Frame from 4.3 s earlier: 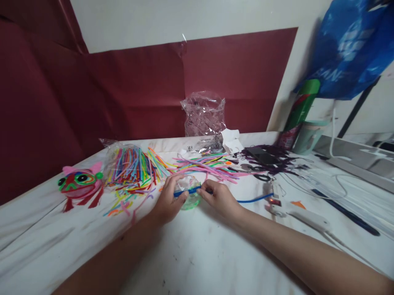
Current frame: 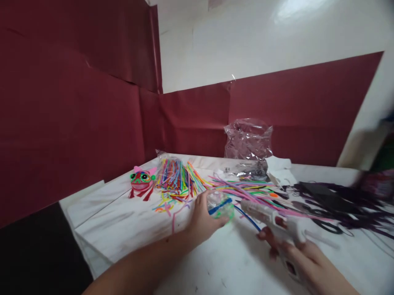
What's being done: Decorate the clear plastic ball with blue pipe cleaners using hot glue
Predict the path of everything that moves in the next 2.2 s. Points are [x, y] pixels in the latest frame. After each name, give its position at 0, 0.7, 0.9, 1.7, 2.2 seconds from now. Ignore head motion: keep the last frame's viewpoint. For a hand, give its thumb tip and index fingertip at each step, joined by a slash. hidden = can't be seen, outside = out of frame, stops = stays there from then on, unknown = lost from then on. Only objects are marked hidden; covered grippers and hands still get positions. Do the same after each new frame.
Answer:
white hot glue gun: [284, 227] [265, 253] [265, 252] [266, 247] [265, 246]
right hand: [273, 242]/[263, 248] [271, 270]/[262, 265] unknown

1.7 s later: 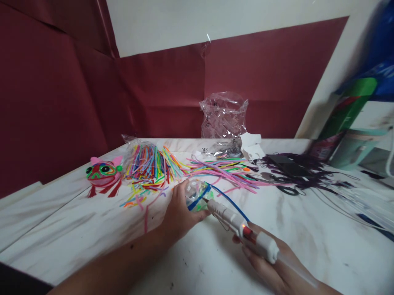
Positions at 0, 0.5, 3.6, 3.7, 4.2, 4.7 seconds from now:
white hot glue gun: [243, 229] [244, 229] [245, 233] [249, 229] [254, 220] [248, 230]

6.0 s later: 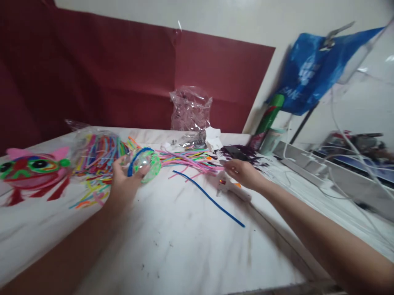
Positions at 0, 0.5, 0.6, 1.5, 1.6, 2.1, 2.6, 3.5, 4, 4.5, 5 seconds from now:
clear plastic ball with blue band and green base: [144, 166] [151, 174] [157, 180] [175, 196] [176, 197] [176, 197] [175, 199] [175, 196] stops
long blue pipe cleaner: [209, 197] [178, 172] [183, 166] [205, 200] [205, 200] [203, 202] [199, 202] [185, 194] stops
left hand: [148, 165]/[130, 157] [155, 172]/[140, 162] [162, 182]/[150, 167] [179, 212]/[168, 180] [179, 214]/[169, 181] [180, 209]/[171, 181] [177, 204]/[171, 181] [174, 201]/[169, 179] [177, 203]/[169, 179] [173, 200]/[170, 179] [172, 199]/[168, 181]
right hand: [228, 171]/[224, 171] [183, 172]/[183, 175] [190, 168]/[189, 172] [192, 198]/[191, 205] [192, 198]/[191, 206] [192, 199]/[191, 207] [190, 200]/[190, 208] [190, 194]/[191, 200] [189, 197]/[192, 198] stops

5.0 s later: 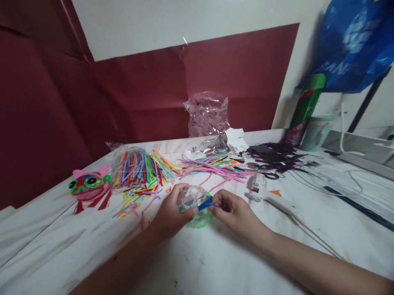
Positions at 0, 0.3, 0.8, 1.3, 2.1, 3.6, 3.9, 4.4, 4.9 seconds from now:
long blue pipe cleaner: [206, 205] [206, 204] [206, 206] [207, 210] [206, 203] [212, 205] [218, 202] stops
left hand: [195, 209]/[189, 189] [194, 209]/[190, 189] [197, 211]/[190, 190] [198, 214]/[190, 191] [196, 207]/[186, 189] [198, 210]/[187, 189] [188, 193]/[189, 187] [195, 205]/[191, 187] [195, 206]/[190, 189]
right hand: [213, 208]/[215, 208] [211, 206]/[215, 210] [212, 209]/[216, 213] [208, 210]/[218, 214] [211, 206]/[215, 209] [211, 196]/[214, 200] [208, 207]/[207, 194] stops

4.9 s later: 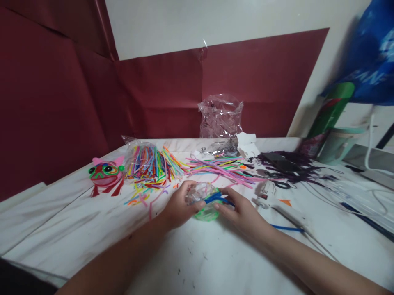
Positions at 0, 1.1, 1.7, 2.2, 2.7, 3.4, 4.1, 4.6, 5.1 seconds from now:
left hand: [202, 202]/[199, 186] [201, 198]/[198, 186] [202, 201]/[197, 189] [205, 208]/[197, 187] [201, 205]/[197, 182] [208, 206]/[197, 184] [207, 210]/[200, 188] [205, 212]/[200, 187] [198, 196]/[202, 184]
right hand: [215, 203]/[215, 194] [216, 201]/[217, 197] [215, 203]/[216, 197] [214, 208]/[215, 197] [219, 201]/[219, 200] [219, 205]/[220, 209] [218, 205]/[219, 208] [220, 203]/[222, 207] [220, 203]/[222, 206]

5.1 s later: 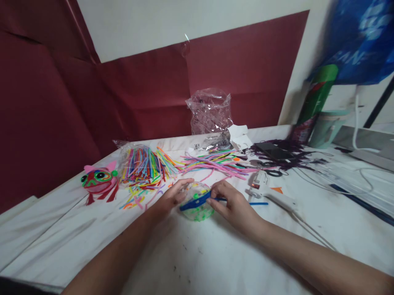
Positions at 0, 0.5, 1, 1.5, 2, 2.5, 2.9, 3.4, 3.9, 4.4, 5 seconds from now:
long blue pipe cleaner: [214, 198] [210, 196] [204, 197] [203, 197] [203, 196] [211, 200] [217, 200] [218, 201] [216, 193] [218, 190] [209, 200]
left hand: [187, 194]/[193, 182] [188, 206]/[189, 182] [187, 210]/[191, 184] [183, 190]/[192, 182] [192, 210]/[192, 183] [198, 212]/[191, 181] [194, 209]/[192, 180] [196, 206]/[192, 181] [193, 200]/[191, 179] [197, 212]/[191, 179] [195, 203]/[188, 179]
right hand: [210, 199]/[213, 202] [210, 198]/[209, 202] [210, 198]/[212, 206] [209, 196]/[216, 202] [210, 194]/[216, 201] [210, 202]/[208, 199] [211, 200]/[213, 201] [209, 202]/[212, 201] [212, 196]/[213, 194] [216, 191]/[215, 194] [212, 198]/[207, 199]

